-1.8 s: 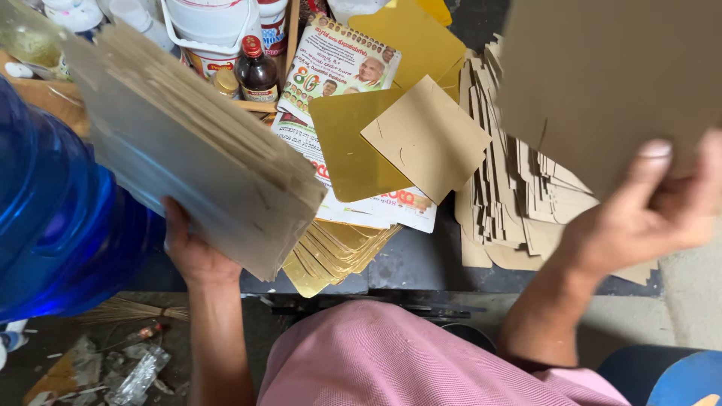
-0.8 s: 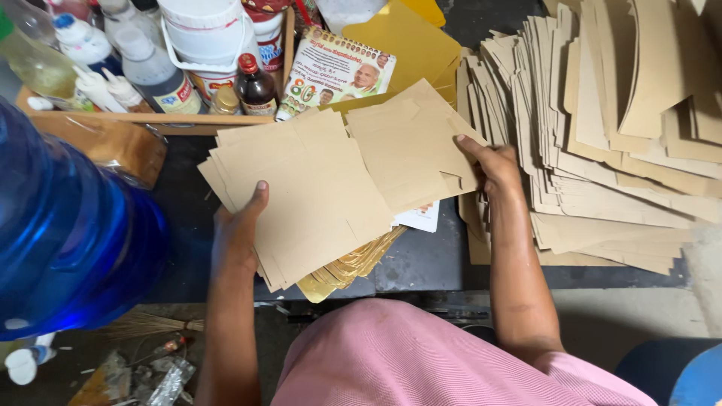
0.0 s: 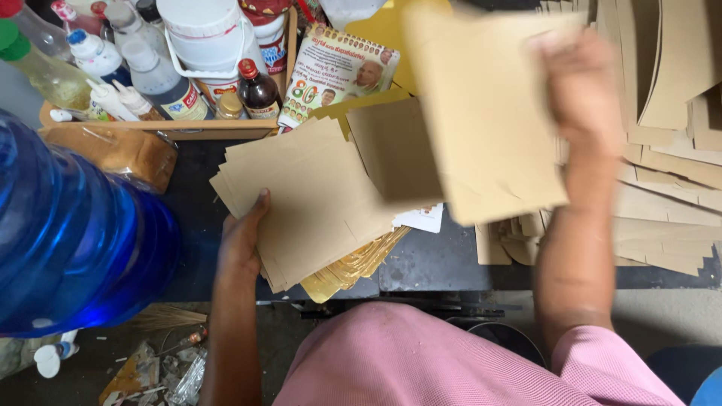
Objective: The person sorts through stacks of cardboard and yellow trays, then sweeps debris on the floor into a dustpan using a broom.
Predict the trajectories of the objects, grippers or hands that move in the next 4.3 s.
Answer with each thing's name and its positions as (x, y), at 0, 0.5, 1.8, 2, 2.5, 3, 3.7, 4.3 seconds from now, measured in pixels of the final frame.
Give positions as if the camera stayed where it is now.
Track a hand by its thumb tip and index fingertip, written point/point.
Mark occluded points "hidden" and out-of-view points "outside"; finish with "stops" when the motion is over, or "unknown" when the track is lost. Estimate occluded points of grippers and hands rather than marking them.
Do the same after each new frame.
stack of brown cardboard squares: (305, 203) (304, 202) (347, 154) (333, 129) outside outside outside outside
brown cardboard sheets: (496, 113) (422, 132) hidden hidden hidden hidden hidden hidden
left hand: (267, 192)/(268, 190) (263, 193)/(262, 189) (330, 181)/(290, 145) (316, 160)/(287, 118) outside outside outside (305, 167)/(292, 123)
right hand: (533, 52)/(553, 42) (464, 112)/(478, 90) (377, 164)/(430, 106) (375, 145)/(418, 97) outside (615, 57)/(628, 33) (613, 56)/(636, 30) outside

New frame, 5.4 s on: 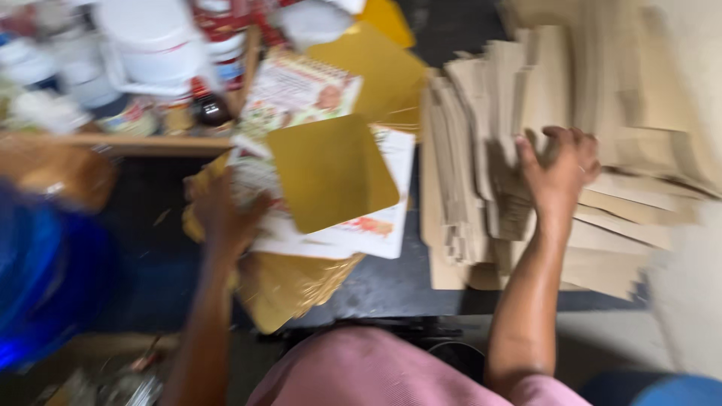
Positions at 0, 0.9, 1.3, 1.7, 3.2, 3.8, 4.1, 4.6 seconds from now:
small gold cake board: (332, 171) (340, 195) (359, 194) (474, 160) (404, 147) stops
folded printed newspapers: (288, 141) (302, 128) (303, 126) (312, 184) (179, 227) (282, 198) (226, 181) (147, 279)
left hand: (272, 196)/(232, 165) (277, 146)/(235, 131) (256, 125)/(243, 112) (233, 212)/(208, 210) (152, 271)/(150, 247) (256, 214)/(237, 178) (197, 248)/(167, 185) (152, 280)/(102, 272)
right hand: (519, 144)/(547, 134) (397, 186)/(400, 185) (421, 180)/(422, 164) (504, 173)/(536, 159) (319, 242)/(349, 205) (311, 222)/(328, 204) (283, 219)/(329, 165) (202, 264)/(215, 221)

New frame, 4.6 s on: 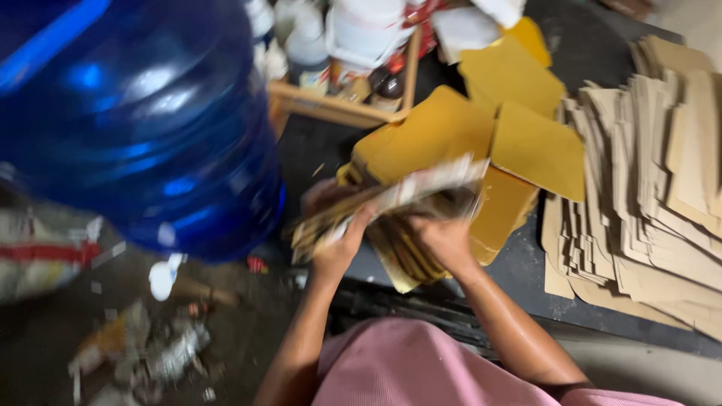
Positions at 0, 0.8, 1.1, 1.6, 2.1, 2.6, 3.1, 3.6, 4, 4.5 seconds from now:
folded printed newspapers: (389, 203) (286, 248) (72, 399) outside outside outside outside outside outside outside
left hand: (376, 208)/(351, 189) (271, 313)/(241, 295) outside outside outside outside outside outside outside outside
right hand: (403, 207)/(422, 172) (340, 269)/(349, 235) (260, 353)/(258, 335) outside outside outside/(8, 97) outside (40, 8)/(66, 6) outside/(34, 10) outside

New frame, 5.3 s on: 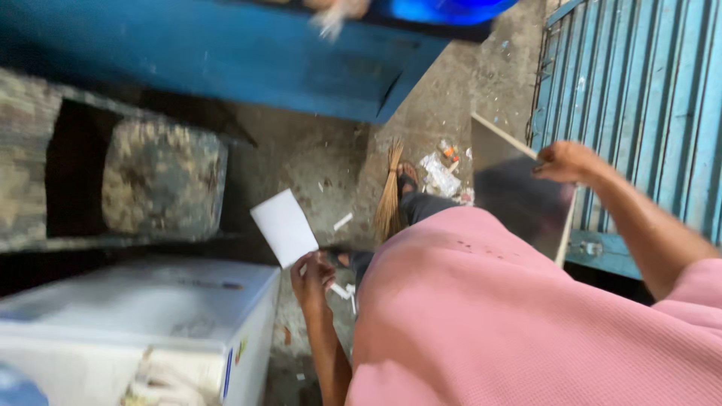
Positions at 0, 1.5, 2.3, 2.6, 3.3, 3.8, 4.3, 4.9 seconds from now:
silver square cake boards: (521, 189) outside outside outside outside outside outside outside
left hand: (312, 260)/(309, 256) outside outside outside outside outside outside outside
right hand: (532, 174)/(539, 173) outside outside outside outside outside outside outside

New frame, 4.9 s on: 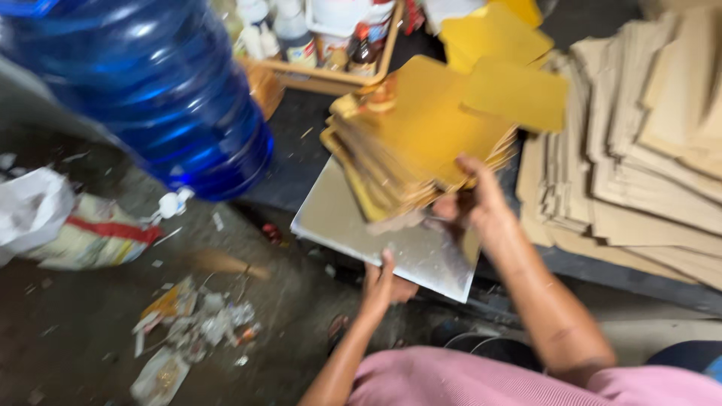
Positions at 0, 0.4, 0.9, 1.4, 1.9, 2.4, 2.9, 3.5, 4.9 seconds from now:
silver square cake boards: (384, 237) (373, 232) (373, 232) (373, 232) (369, 244) (360, 249) (379, 250) (378, 237) (358, 203)
stack of large gold cake boards: (420, 135) (421, 131) (413, 121) (428, 127) (452, 134) (452, 134) (452, 134) (452, 134) (460, 145)
pile of flat cardboard box blanks: (632, 164) (632, 164) (632, 164) (632, 164) (632, 164) (668, 182) (669, 177) (653, 204) (688, 182)
left hand: (386, 254)/(382, 249) (319, 156)/(312, 162) (375, 101)/(360, 114) (386, 113)/(373, 123) (368, 125)/(340, 121) (365, 109)/(358, 137) (381, 116)/(371, 138) (398, 107)/(390, 126) (429, 123)/(410, 123)
right hand: (462, 158)/(452, 180) (466, 161)/(447, 177) (456, 154)/(448, 164) (464, 181)/(487, 193) (539, 182)/(539, 189) (538, 178)/(535, 162) (536, 191)/(538, 161) (537, 197)/(536, 184) (507, 156)/(520, 150)

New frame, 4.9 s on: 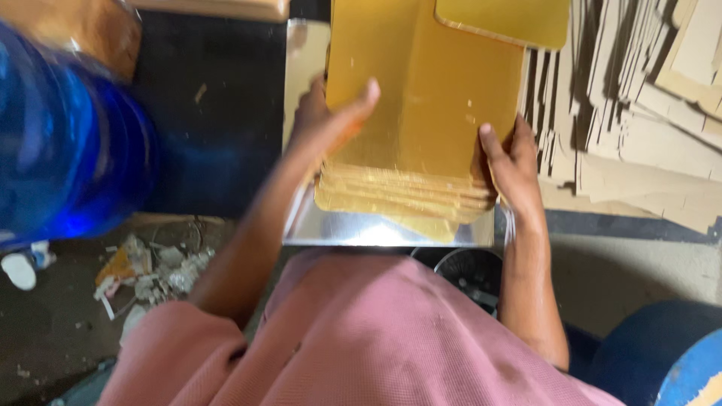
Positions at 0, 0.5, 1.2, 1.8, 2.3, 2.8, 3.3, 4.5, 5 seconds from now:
small gold cake board: (502, 17) (502, 17) (502, 17) outside outside outside outside hidden hidden
stack of large gold cake boards: (420, 101) (408, 133) (418, 124) (421, 130) (413, 125) stops
left hand: (375, 101)/(346, 83) (373, 119)/(356, 106) (361, 110)/(330, 64) (351, 47)/outside outside outside outside outside outside
right hand: (483, 128)/(498, 109) (469, 147)/(495, 127) (573, 52)/(604, 50) outside outside outside outside outside outside

